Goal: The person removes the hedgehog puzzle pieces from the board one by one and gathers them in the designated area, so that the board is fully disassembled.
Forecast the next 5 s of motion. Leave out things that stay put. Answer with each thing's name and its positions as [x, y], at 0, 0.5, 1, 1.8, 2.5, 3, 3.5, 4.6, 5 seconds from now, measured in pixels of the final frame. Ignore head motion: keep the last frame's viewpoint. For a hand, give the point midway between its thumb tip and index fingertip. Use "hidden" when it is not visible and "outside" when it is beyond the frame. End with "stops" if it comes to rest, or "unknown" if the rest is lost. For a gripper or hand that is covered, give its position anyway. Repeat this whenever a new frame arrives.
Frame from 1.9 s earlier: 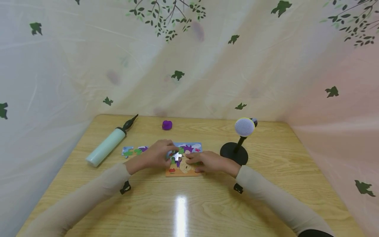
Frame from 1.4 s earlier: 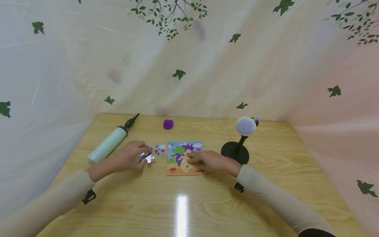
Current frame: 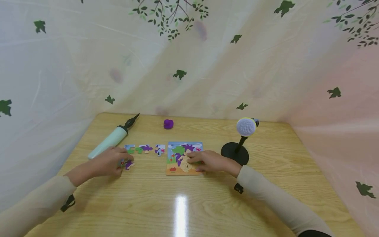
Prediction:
left hand: [127, 165] [147, 163] [181, 158] [189, 159] [190, 159] [190, 158] [190, 157] [188, 155] [184, 154]

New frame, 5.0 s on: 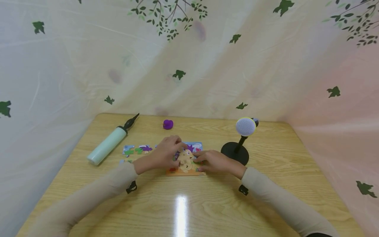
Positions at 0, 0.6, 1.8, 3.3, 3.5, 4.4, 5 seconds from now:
puzzle piece with hedgehog face: [185, 157] [149, 161] [140, 167] hidden [143, 164] stops
left hand: [184, 155] [152, 161] [143, 167] [192, 162] [196, 162] stops

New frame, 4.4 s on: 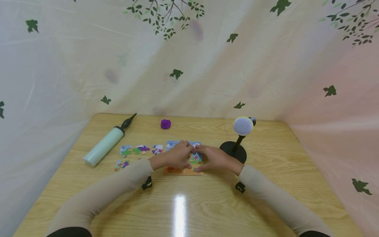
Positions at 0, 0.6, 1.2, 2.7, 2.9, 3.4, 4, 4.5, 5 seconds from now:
blue puzzle edge piece with hedgehog nose: [196, 158] [196, 158] [195, 157] [165, 156] [159, 160] [154, 166] stops
left hand: [194, 160] [194, 159] [193, 155] [168, 155] [160, 159] [153, 165] stops

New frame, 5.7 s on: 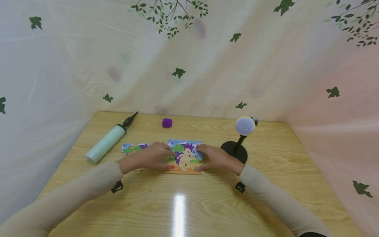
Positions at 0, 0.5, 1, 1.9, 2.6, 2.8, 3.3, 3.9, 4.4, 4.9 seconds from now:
orange puzzle corner piece with red apple: [172, 168] [172, 168] [172, 168] [173, 168] [172, 168] [171, 168] [170, 170] [169, 170] [159, 166] [140, 172]
left hand: [174, 162] [179, 167] [180, 167] [180, 167] [178, 165] [176, 168] [174, 171] [173, 168] [163, 165] [145, 170]

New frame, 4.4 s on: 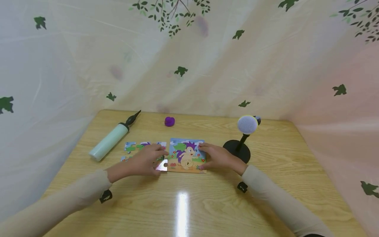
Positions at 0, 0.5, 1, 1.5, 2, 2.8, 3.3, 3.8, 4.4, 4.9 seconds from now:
orange puzzle corner piece with red apple: [161, 165] [143, 171] [126, 176] [119, 179] stops
left hand: [166, 164] [147, 169] [131, 175] [124, 181] [125, 181] [132, 174] [158, 165] [185, 163] [190, 166] [191, 166]

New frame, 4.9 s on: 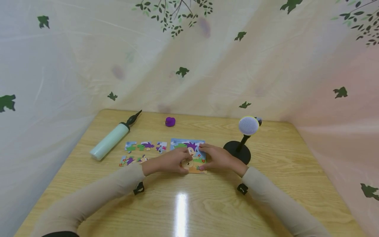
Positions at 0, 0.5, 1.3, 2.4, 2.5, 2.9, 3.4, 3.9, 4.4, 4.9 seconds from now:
orange puzzle piece with hedgehog belly: [188, 166] [188, 165] [187, 164] [171, 164] [167, 164] [152, 162] [135, 162] [136, 168] [139, 175] [139, 175]
left hand: [191, 167] [191, 166] [189, 166] [171, 165] [167, 165] [154, 163] [140, 163] [137, 170] [141, 176] [142, 176]

